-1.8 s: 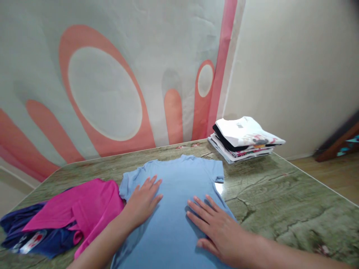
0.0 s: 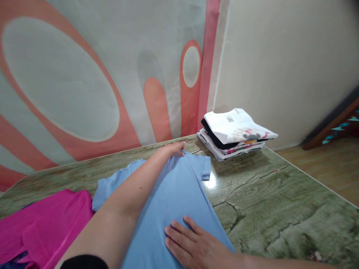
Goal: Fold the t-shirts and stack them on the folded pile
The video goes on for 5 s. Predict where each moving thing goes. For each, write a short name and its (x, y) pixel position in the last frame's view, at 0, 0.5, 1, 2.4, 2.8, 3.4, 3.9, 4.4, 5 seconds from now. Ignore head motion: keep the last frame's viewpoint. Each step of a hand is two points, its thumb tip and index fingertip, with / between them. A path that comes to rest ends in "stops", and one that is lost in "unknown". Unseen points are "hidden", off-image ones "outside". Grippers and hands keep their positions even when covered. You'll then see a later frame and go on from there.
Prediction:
left hand: (183, 156)/(184, 152) (186, 150)/(188, 152) (164, 191)/(162, 177) (149, 192)/(149, 175) outside (152, 189)/(152, 175) (150, 185)/(153, 171) (117, 191)/(115, 177) (149, 258)/(157, 222)
right hand: (180, 267)/(168, 242) outside/(167, 244) (187, 235)/(180, 205) (163, 180)/(164, 168) (170, 221)/(164, 199) (177, 240)/(168, 214) (190, 204)/(184, 187) (202, 193)/(197, 180) (199, 194)/(207, 199)

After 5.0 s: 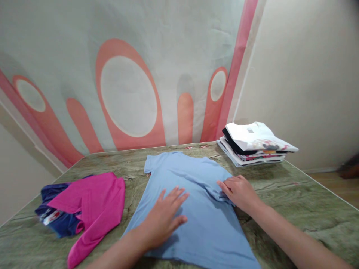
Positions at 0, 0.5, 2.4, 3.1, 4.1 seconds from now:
light blue t-shirt: (191, 194) (188, 191) (172, 188) (180, 190) (177, 194)
left hand: (182, 216)/(186, 195) (180, 219)/(188, 203) (145, 225)/(149, 223) (157, 189)/(160, 179) (155, 160)/(153, 158)
right hand: (220, 183)/(225, 191) (231, 178)/(230, 176) unknown

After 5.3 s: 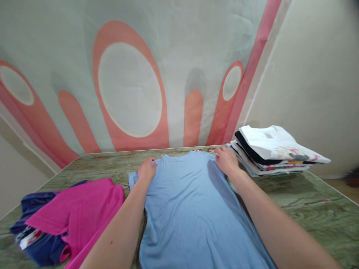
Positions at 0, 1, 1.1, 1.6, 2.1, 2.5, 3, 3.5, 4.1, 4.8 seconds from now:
light blue t-shirt: (188, 203) (196, 215) (196, 215) (196, 215) (187, 217) stops
left hand: (156, 163)/(155, 161) outside/(185, 231) outside/(174, 250) (165, 169)/(170, 167) (155, 170)/(157, 169) (157, 171)/(158, 172) (156, 171)/(155, 172) (155, 171)/(153, 172) (152, 168)/(152, 169) (153, 167)/(154, 168)
right hand: (217, 156)/(215, 154) outside/(214, 247) outside/(226, 262) (191, 176)/(185, 177) (175, 167)/(174, 163) (177, 167)/(175, 165) (177, 165)/(177, 163) stops

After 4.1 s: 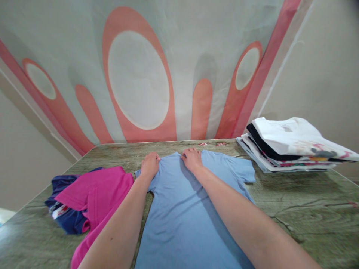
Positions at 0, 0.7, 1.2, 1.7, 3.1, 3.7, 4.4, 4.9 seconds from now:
left hand: (159, 159)/(158, 160) (159, 158)/(160, 158) (160, 158)/(163, 159) (162, 157)/(163, 158) (160, 156)/(161, 157) (161, 157)/(162, 157) (161, 156)/(161, 157) (151, 154)/(152, 157)
right hand: (182, 156)/(183, 156) (184, 155)/(183, 156) (183, 156)/(183, 156) (184, 153)/(184, 153) (182, 159)/(188, 159) (181, 166)/(182, 167) (181, 172)/(176, 169) (182, 164)/(177, 153)

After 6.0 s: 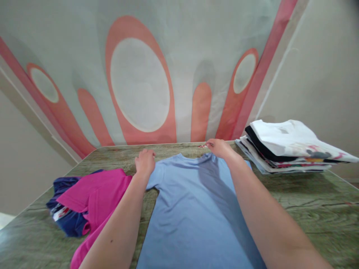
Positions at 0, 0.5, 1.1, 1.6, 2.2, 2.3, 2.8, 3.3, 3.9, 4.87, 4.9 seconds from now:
light blue t-shirt: (194, 206) (199, 200) (198, 196) (198, 201) (199, 201) (199, 201) (201, 202) (201, 202) (201, 202) (197, 194) (196, 194)
left hand: (153, 155)/(155, 155) (181, 154)/(178, 155) (171, 146)/(171, 148) (173, 161)/(172, 158) (170, 158)/(168, 157) (167, 158)/(165, 157) (169, 144)/(174, 142) (187, 176)/(192, 168) (187, 177)/(190, 166) (200, 177)/(204, 168) (200, 178)/(204, 168)
right hand: (207, 144)/(207, 146) (209, 153)/(208, 153) (215, 146)/(214, 146) (219, 149)/(221, 150) (221, 155)/(224, 155) (222, 153)/(225, 153) (219, 147)/(217, 145) outside outside/(160, 239) (201, 239)/(191, 218) (201, 260)/(190, 237)

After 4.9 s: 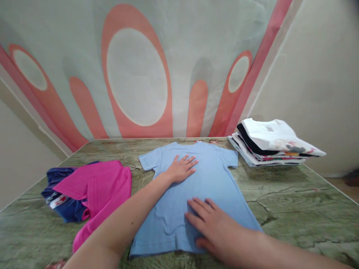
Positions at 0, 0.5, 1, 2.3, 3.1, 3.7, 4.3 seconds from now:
right hand: (195, 236)/(185, 219) outside unknown

